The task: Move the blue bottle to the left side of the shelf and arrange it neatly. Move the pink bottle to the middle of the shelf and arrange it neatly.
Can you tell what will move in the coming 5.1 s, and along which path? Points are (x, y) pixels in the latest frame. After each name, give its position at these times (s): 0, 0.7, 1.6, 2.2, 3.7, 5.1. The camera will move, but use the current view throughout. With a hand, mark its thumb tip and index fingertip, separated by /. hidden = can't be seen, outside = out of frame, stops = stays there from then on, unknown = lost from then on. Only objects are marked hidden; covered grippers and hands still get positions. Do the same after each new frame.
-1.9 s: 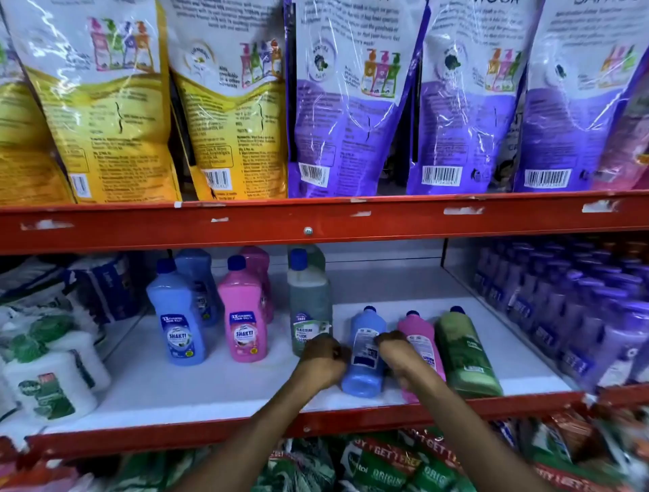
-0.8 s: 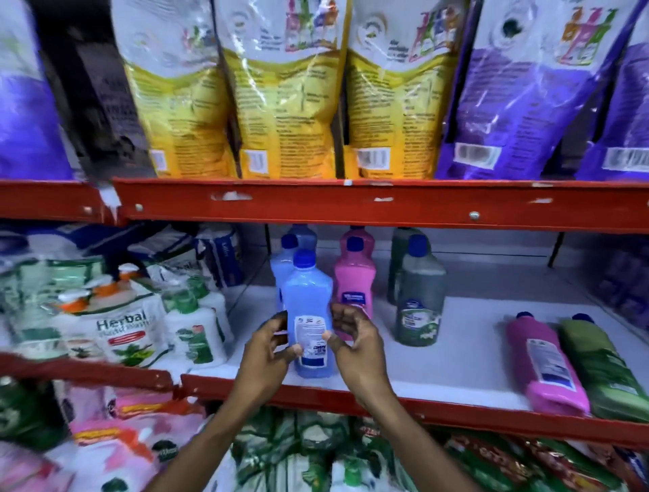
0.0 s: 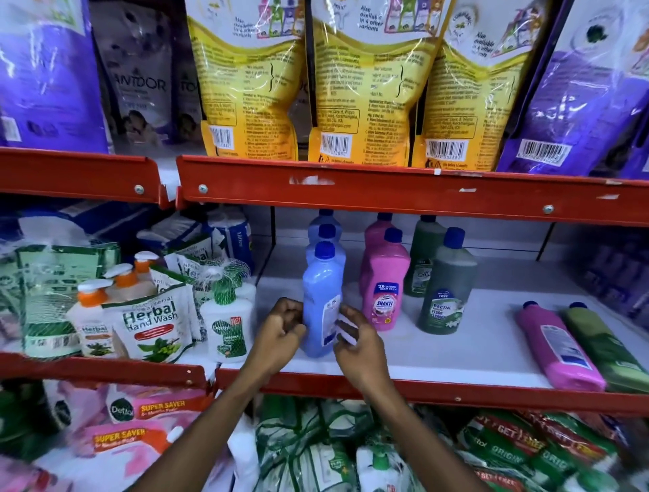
blue Shakti cleaner bottle: (322, 301) (321, 303) (327, 313) stops
pink Shakti cleaner bottle: (559, 347) (559, 347) (559, 347) (559, 347) (507, 310) (395, 310)
left hand: (302, 328)/(306, 316) (324, 337)/(308, 313) (324, 350)/(318, 325) (310, 337)/(296, 323) (504, 326)/(499, 300) (384, 348)/(375, 333)
right hand: (339, 341)/(336, 307) (337, 332)/(332, 308) (341, 347)/(337, 329) (375, 346)/(370, 326) (532, 321)/(538, 300) (409, 343)/(404, 314)

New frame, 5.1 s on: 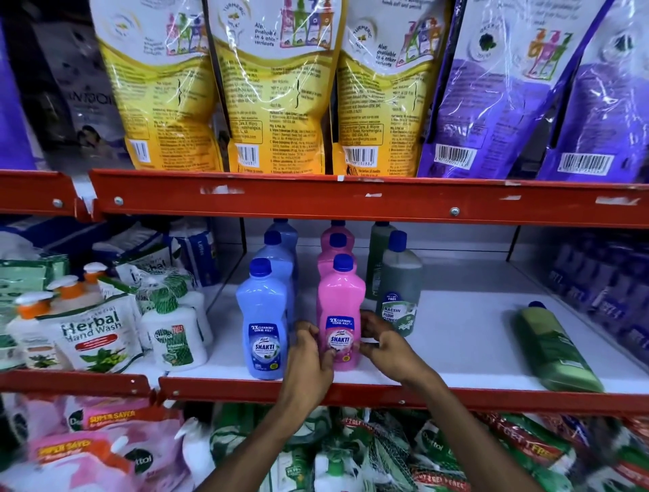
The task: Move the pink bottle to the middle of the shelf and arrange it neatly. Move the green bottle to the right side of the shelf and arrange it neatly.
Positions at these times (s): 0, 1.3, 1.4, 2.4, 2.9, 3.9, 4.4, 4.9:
green floor cleaner bottle: (556, 348) (556, 348) (556, 348) (551, 337) (432, 313) (410, 314) (412, 314) (413, 321)
left hand: (329, 353)/(318, 338) (333, 366)/(320, 339) (321, 359)/(313, 344) (542, 347)/(532, 346) (418, 351)/(416, 316) (400, 348)/(394, 322) (406, 357)/(392, 327) (411, 363)/(397, 348)
right hand: (353, 347)/(349, 318) (355, 365)/(356, 342) (375, 362)/(374, 339) (575, 353)/(588, 361) (450, 343)/(452, 316) (416, 355)/(415, 318) (430, 351)/(422, 324) (432, 365)/(423, 341)

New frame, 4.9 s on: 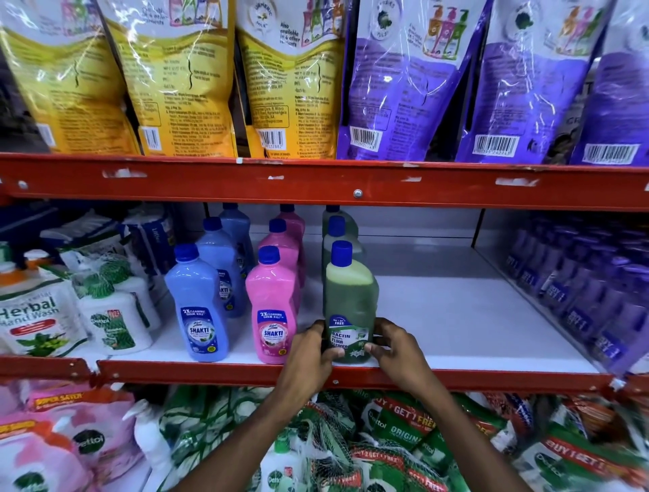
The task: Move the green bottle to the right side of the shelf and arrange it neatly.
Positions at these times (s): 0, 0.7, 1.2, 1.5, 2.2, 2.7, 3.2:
left hand: (344, 345)/(334, 330) (347, 352)/(336, 332) (266, 347)/(251, 323) (270, 344)/(264, 330) (197, 350)/(196, 343) (192, 346)/(192, 323) (192, 347)/(192, 322)
right hand: (366, 347)/(360, 324) (369, 351)/(367, 322) (291, 352)/(294, 323) (285, 350)/(287, 332) (266, 360)/(260, 347) (221, 349)/(217, 332) (218, 349)/(217, 331)

